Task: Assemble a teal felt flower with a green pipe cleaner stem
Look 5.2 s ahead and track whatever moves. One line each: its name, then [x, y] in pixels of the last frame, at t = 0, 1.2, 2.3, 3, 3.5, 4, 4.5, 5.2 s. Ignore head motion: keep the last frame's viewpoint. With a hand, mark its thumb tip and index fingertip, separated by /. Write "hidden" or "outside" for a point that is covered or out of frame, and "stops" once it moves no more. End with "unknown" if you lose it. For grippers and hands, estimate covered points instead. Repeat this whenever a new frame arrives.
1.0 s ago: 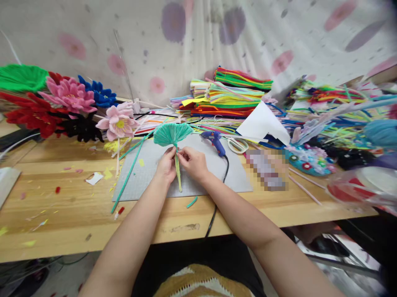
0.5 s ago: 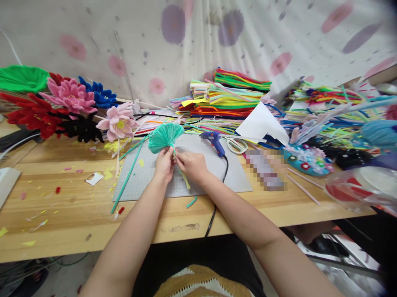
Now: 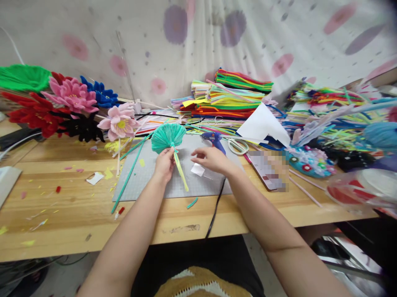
teal fan-shaped flower with yellow stem: [170, 141] [172, 141] [178, 142] [178, 143] [177, 143] [177, 144] [174, 141] [169, 140]
blue hot glue gun: [215, 139] [216, 140] [205, 147] [206, 146] [205, 147] [205, 146] [221, 140] [221, 143]
right hand: [193, 159]/[193, 158] [211, 144]/[214, 144] [201, 152]/[206, 160] [201, 152]/[206, 159] [200, 153]/[206, 160] [200, 152]/[205, 159] [215, 143]/[217, 144] [186, 148]/[186, 151]

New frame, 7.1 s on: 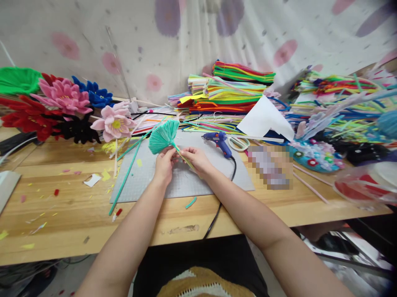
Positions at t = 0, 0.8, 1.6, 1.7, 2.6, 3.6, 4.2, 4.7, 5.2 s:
teal fan-shaped flower with yellow stem: [166, 139] [166, 141] [165, 141] [165, 141] [164, 141] [166, 139] [151, 138] [133, 126] [131, 124]
long green pipe cleaner: [127, 176] [127, 176] [127, 176] [127, 176] [127, 176] [127, 176] [127, 176] [133, 184] [140, 192]
left hand: [177, 148]/[177, 148] [176, 149]/[175, 149] [175, 149]/[175, 149] [176, 150]/[174, 149] [176, 150]/[174, 150] [179, 148]/[179, 148] [162, 144]/[162, 146] [139, 138]/[141, 137] [139, 139]/[140, 138]
right hand: [179, 153]/[181, 154] [178, 153]/[182, 156] [177, 152]/[180, 155] [177, 153]/[180, 154] [176, 153]/[179, 155] [176, 152]/[177, 155] [182, 150]/[185, 151] [145, 158]/[143, 157] [146, 164]/[146, 163]

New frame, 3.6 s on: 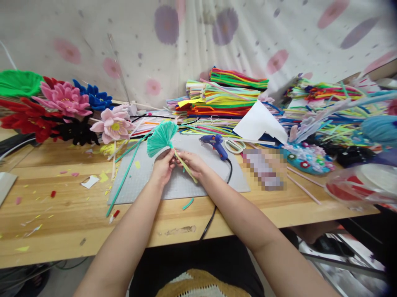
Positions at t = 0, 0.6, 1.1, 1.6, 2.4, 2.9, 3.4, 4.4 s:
teal fan-shaped flower with yellow stem: [164, 141] [150, 140] [132, 129] [131, 126] [149, 137] [153, 139] [162, 143] [157, 145]
blue hot glue gun: [215, 143] [215, 143] [215, 143] [215, 143] [215, 143] [215, 143] [215, 143] [206, 145]
long green pipe cleaner: [124, 178] [124, 178] [131, 186] [137, 194] [191, 166] [211, 162] [193, 179] [193, 179]
left hand: [177, 150]/[177, 150] [160, 146]/[160, 148] [138, 140]/[140, 139] [138, 141]/[139, 140] [155, 149]/[154, 149] [158, 151]/[159, 151] [168, 154]/[168, 152] [170, 153]/[165, 154]
right hand: [174, 154]/[175, 157] [180, 152]/[183, 153] [143, 160]/[141, 159] [144, 165]/[144, 165] [163, 165]/[164, 161] [186, 154]/[186, 156] [218, 155]/[228, 156] [203, 152]/[204, 156]

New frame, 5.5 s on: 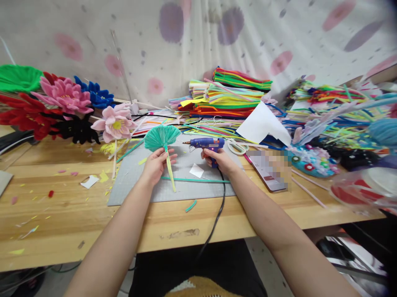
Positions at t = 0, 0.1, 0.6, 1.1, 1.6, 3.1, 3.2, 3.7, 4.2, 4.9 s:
teal fan-shaped flower with yellow stem: [163, 142] [163, 140] [164, 141] [150, 136] [146, 137] [169, 145] stops
blue hot glue gun: [208, 144] [209, 144] [208, 145] [209, 145] [211, 144] [196, 156] [196, 156] [196, 156] [197, 155] [200, 154]
left hand: [170, 153]/[170, 149] [169, 151]/[169, 147] [173, 155]/[171, 150] [155, 143]/[158, 148] [150, 143]/[157, 145] [169, 154]/[175, 152] stops
right hand: [204, 150]/[204, 157] [205, 150]/[205, 156] [204, 151]/[204, 156] [205, 151]/[205, 156] [206, 150]/[205, 155] [193, 164]/[196, 165] [193, 164]/[196, 165] [193, 165]/[195, 165] [194, 163]/[197, 164] [195, 162]/[200, 164]

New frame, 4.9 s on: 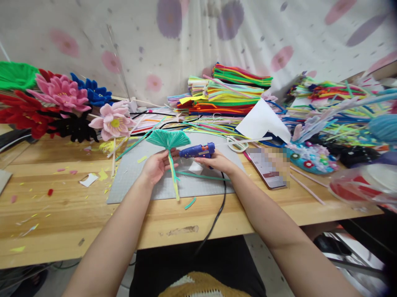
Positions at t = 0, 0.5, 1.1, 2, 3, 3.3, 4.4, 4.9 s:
teal fan-shaped flower with yellow stem: [169, 144] [170, 144] [169, 143] [169, 143] [147, 138] [150, 137] [169, 144] [171, 144]
blue hot glue gun: [198, 152] [196, 151] [197, 151] [197, 155] [208, 142] stops
long green pipe cleaner: [201, 177] [201, 177] [201, 177] [201, 177] [201, 177] [198, 168] [207, 143] [209, 141]
left hand: [168, 152]/[176, 150] [170, 152]/[176, 150] [169, 152]/[176, 150] [169, 152]/[177, 150] [149, 145]/[156, 142] [151, 145]/[159, 143] [172, 152]/[176, 154] [174, 152]/[176, 156]
right hand: [194, 160]/[199, 162] [193, 159]/[195, 159] [193, 159]/[193, 158] [193, 164]/[196, 163] [210, 161]/[218, 156] [173, 167]/[175, 162] [175, 155]/[177, 153] [175, 153]/[178, 151]

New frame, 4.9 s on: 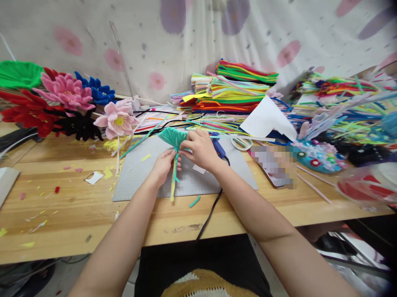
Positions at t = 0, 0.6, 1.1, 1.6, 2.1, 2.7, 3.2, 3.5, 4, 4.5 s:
teal fan-shaped flower with yellow stem: [175, 142] [175, 140] [171, 140] [170, 139] [165, 138] [145, 104] [169, 106] [171, 112] [175, 121] [161, 123]
long green pipe cleaner: [214, 139] [216, 137] [211, 139] [211, 140] [210, 141] [159, 128] [75, 107] [83, 113] [136, 150] [177, 76]
left hand: [178, 150]/[180, 154] [183, 155]/[184, 156] [177, 154]/[177, 157] [172, 150]/[172, 152] [164, 151]/[168, 153] [153, 126]/[150, 123] [172, 121]/[176, 121] unknown

